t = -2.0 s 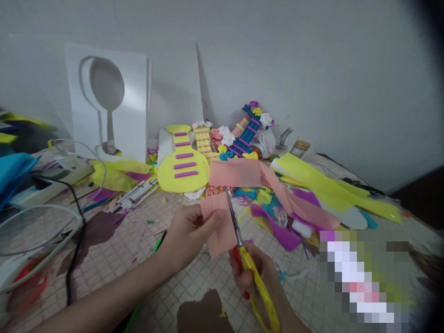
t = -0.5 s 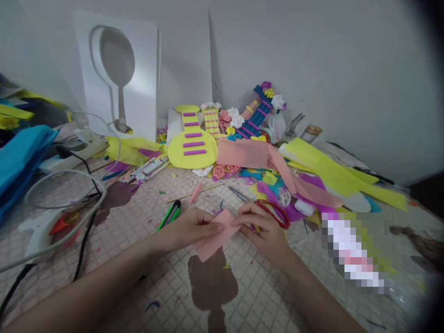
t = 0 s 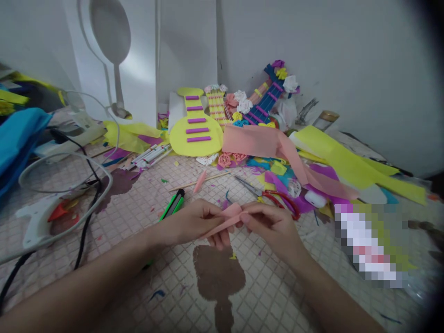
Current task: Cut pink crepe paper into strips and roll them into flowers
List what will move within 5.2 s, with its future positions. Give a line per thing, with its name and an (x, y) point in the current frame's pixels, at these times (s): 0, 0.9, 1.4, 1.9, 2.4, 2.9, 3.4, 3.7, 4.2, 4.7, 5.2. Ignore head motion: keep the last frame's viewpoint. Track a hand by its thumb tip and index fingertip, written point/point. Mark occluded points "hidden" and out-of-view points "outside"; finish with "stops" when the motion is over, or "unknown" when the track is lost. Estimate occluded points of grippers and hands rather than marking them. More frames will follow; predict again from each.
small pink crepe paper piece: (225, 221) (229, 228) (232, 227) (234, 224) (235, 220) (235, 218) (236, 214) (235, 214) (235, 213) (231, 220) (244, 206)
left hand: (236, 216)/(232, 240) (241, 231)/(240, 242) (243, 232)/(246, 245) (241, 234)/(246, 243) (241, 232)/(245, 243) (239, 229)/(240, 242) (237, 227)/(240, 239) (237, 227)/(239, 239) (239, 226)/(239, 237) (241, 228)/(242, 241) (241, 225)/(239, 237)
right hand: (241, 218)/(239, 219) (241, 214)/(245, 209) (240, 215)/(243, 210) (241, 213)/(245, 207) (242, 212)/(246, 205) (243, 211)/(248, 201) (242, 213)/(247, 200) (244, 210)/(249, 198) (245, 208)/(250, 199) (241, 213)/(246, 204) (261, 198)/(268, 192)

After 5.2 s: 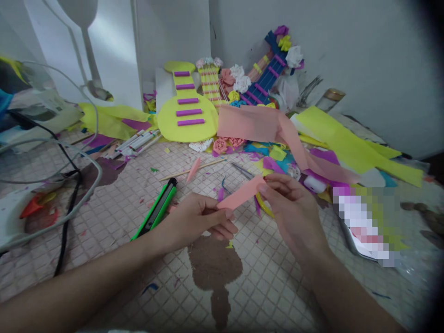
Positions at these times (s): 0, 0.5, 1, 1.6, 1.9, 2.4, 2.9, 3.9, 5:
small pink crepe paper piece: (241, 194) (256, 184) (226, 228) (227, 230) (226, 232) (222, 231) (222, 228) (227, 224) (233, 226)
left hand: (238, 214)/(235, 228) (229, 204)/(224, 214) (240, 211)/(243, 230) (232, 216)/(250, 229) (237, 209)/(252, 232) (234, 210)/(247, 229) (238, 213)/(246, 233) (234, 212)/(233, 225) (237, 210)/(236, 218)
right hand: (260, 185)/(267, 178) (276, 177)/(285, 172) (241, 212)/(246, 196) (244, 209)/(248, 193) (240, 213)/(244, 197) (239, 211)/(244, 199) (238, 210)/(240, 199) (239, 206)/(239, 211) (238, 203)/(235, 207)

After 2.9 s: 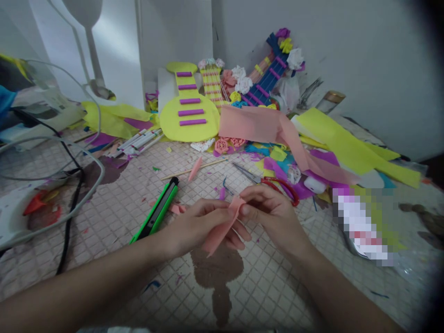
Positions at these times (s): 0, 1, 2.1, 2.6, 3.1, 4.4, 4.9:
small pink crepe paper piece: (225, 226) (229, 223) (235, 224) (234, 226) (233, 230) (231, 225) (231, 225)
left hand: (241, 212)/(249, 231) (236, 211)/(235, 224) (239, 209)/(238, 217) (238, 211)/(236, 222) (238, 215)/(236, 226) (242, 215)/(243, 222) (238, 216)/(236, 233)
right hand: (240, 209)/(243, 198) (241, 205)/(241, 210) (240, 202)/(237, 206) (237, 204)/(234, 206) (236, 206)/(234, 210) (243, 199)/(241, 202) (242, 201)/(242, 202)

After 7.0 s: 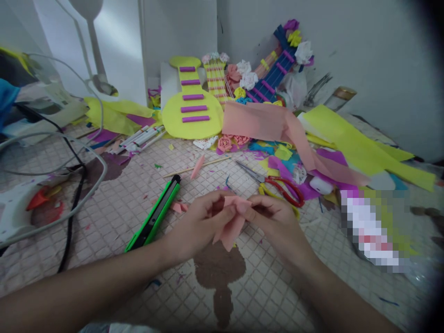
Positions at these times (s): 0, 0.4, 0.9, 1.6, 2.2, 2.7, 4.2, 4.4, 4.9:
left hand: (234, 206)/(240, 206) (234, 207)/(237, 214) (235, 206)/(237, 217) (237, 206)/(233, 218) (238, 212)/(232, 225) (237, 214)/(223, 228) (234, 213)/(232, 224) stops
right hand: (238, 205)/(240, 216) (243, 203)/(245, 206) (247, 206)/(241, 210) (245, 210)/(235, 211) (240, 206)/(237, 208) (237, 205)/(235, 207) (237, 206)/(235, 212) stops

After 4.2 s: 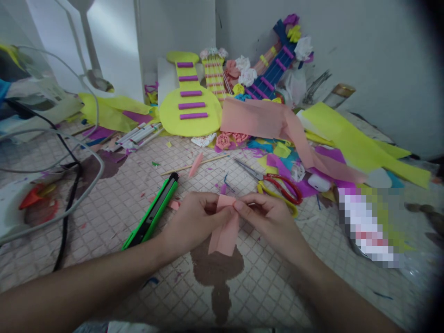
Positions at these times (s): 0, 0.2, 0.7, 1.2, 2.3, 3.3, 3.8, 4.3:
small pink crepe paper piece: (225, 226) (225, 225) (225, 225) (232, 223) (234, 231) (233, 233) (231, 239) (231, 233)
left hand: (233, 210)/(230, 221) (232, 210)/(230, 220) (234, 208)/(231, 219) (236, 205)/(231, 203) (237, 205)/(235, 210) (237, 210)/(230, 205) stops

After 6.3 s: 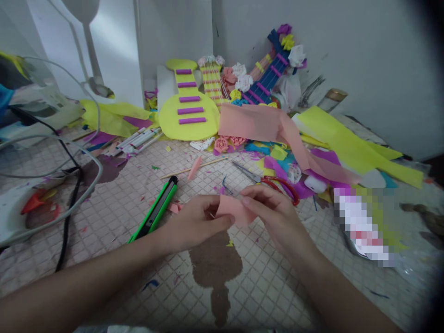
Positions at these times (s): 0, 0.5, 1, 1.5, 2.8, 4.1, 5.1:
small pink crepe paper piece: (236, 212) (236, 223) (233, 220) (227, 220) (224, 221) stops
left hand: (234, 221)/(232, 224) (235, 219)/(229, 225) (237, 212)/(225, 227) (233, 207)/(230, 223) (231, 210)/(233, 222) (236, 215)/(224, 231) (237, 212)/(230, 238)
right hand: (243, 199)/(242, 197) (236, 206)/(238, 207) (238, 202)/(239, 206) (239, 203)/(240, 205) (239, 208)/(233, 205) (232, 206)/(231, 207) (231, 206)/(229, 210)

